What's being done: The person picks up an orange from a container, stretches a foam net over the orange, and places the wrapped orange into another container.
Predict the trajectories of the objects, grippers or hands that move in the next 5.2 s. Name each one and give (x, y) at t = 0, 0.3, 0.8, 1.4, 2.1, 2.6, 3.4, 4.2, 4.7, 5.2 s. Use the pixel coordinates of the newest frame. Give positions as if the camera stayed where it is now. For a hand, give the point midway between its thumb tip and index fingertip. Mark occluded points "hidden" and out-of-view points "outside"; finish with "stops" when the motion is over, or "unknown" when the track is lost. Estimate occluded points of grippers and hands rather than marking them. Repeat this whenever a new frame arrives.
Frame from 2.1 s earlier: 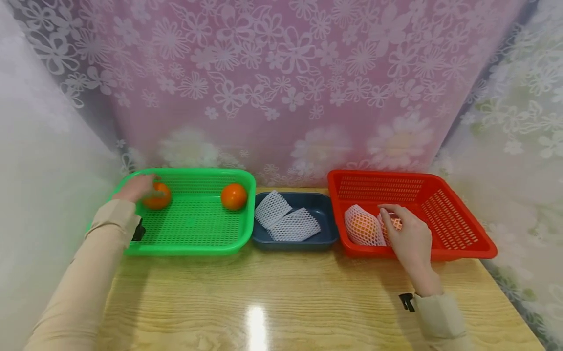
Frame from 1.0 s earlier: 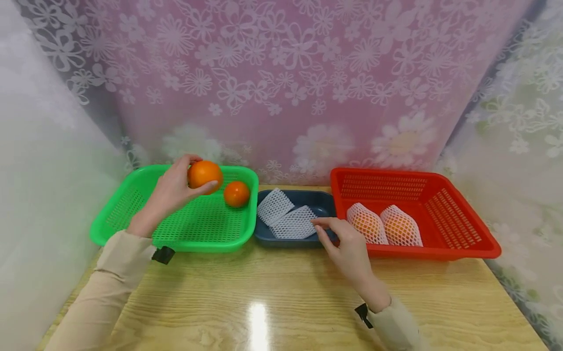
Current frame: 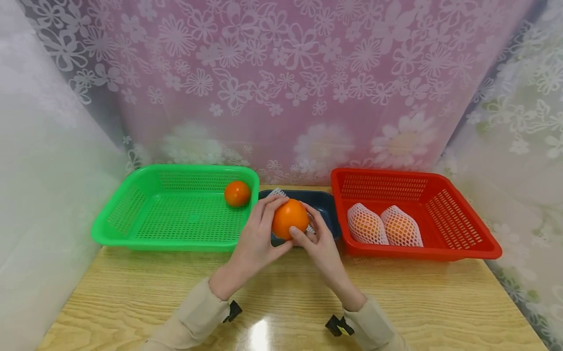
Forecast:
orange: (290, 219) (295, 225) (294, 258) (289, 274) stops
white foam net: (311, 225) (311, 225) (311, 225) (311, 225) (311, 225) (291, 225) (293, 223) (286, 228) (307, 250) (299, 253)
left hand: (298, 220) (302, 230) (300, 255) (297, 271) (295, 272) (295, 271) (291, 246) (281, 226) (297, 231) (299, 237)
right hand: (301, 215) (303, 224) (301, 255) (299, 270) (302, 229) (313, 214) (311, 207) (312, 216) unknown

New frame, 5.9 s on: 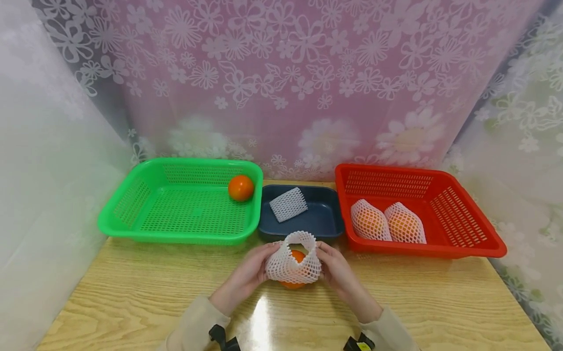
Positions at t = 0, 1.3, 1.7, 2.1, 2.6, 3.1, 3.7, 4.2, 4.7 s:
orange: (294, 269) (288, 258) (289, 253) (288, 252) (295, 245) (305, 246) (304, 249) (411, 198) (450, 219)
white foam net: (294, 261) (291, 262) (291, 257) (290, 257) (295, 250) (305, 250) (304, 254) (409, 202) (448, 222)
left hand: (289, 246) (283, 237) (288, 241) (288, 241) (290, 237) (294, 228) (300, 231) (284, 222) (286, 224)
right hand: (316, 249) (306, 241) (310, 237) (312, 240) (311, 230) (310, 235) (309, 237) (413, 195) (455, 215)

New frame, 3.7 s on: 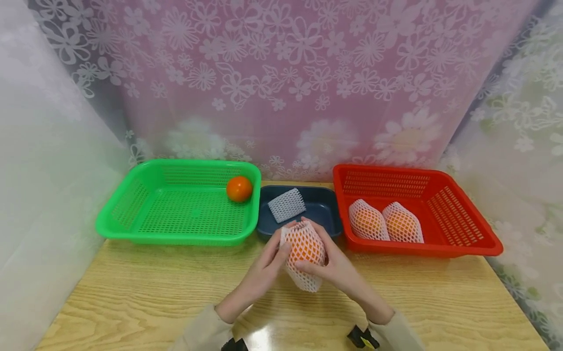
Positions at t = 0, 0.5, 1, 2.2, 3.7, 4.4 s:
orange: (303, 250) (408, 198) (447, 218) (430, 224) (437, 227) (437, 227)
orange: (238, 189) (238, 189) (238, 189) (238, 189) (275, 192) (299, 245)
white foam net: (303, 254) (407, 202) (445, 221) (430, 224) (439, 228) (439, 228)
left hand: (298, 231) (283, 222) (284, 225) (250, 165) (282, 192) (306, 246)
right hand: (307, 237) (410, 195) (452, 214) (434, 217) (391, 195) (311, 242)

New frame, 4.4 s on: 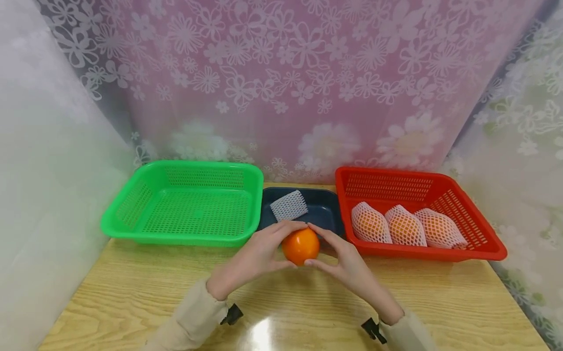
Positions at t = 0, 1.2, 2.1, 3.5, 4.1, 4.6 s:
orange: (301, 246) (294, 272) (294, 272) (290, 275) stops
white foam net: (289, 207) (289, 207) (285, 214) (287, 227) (288, 254) (291, 252)
left hand: (307, 247) (303, 265) (303, 265) (277, 224) (292, 235) (291, 238)
right hand: (313, 243) (302, 249) (296, 208) (299, 230) (290, 239) (308, 241)

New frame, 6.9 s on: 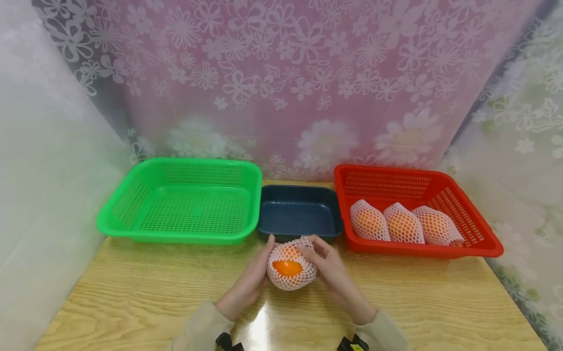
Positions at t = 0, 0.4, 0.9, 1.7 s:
right hand: (305, 246) (304, 244) (292, 250) unknown

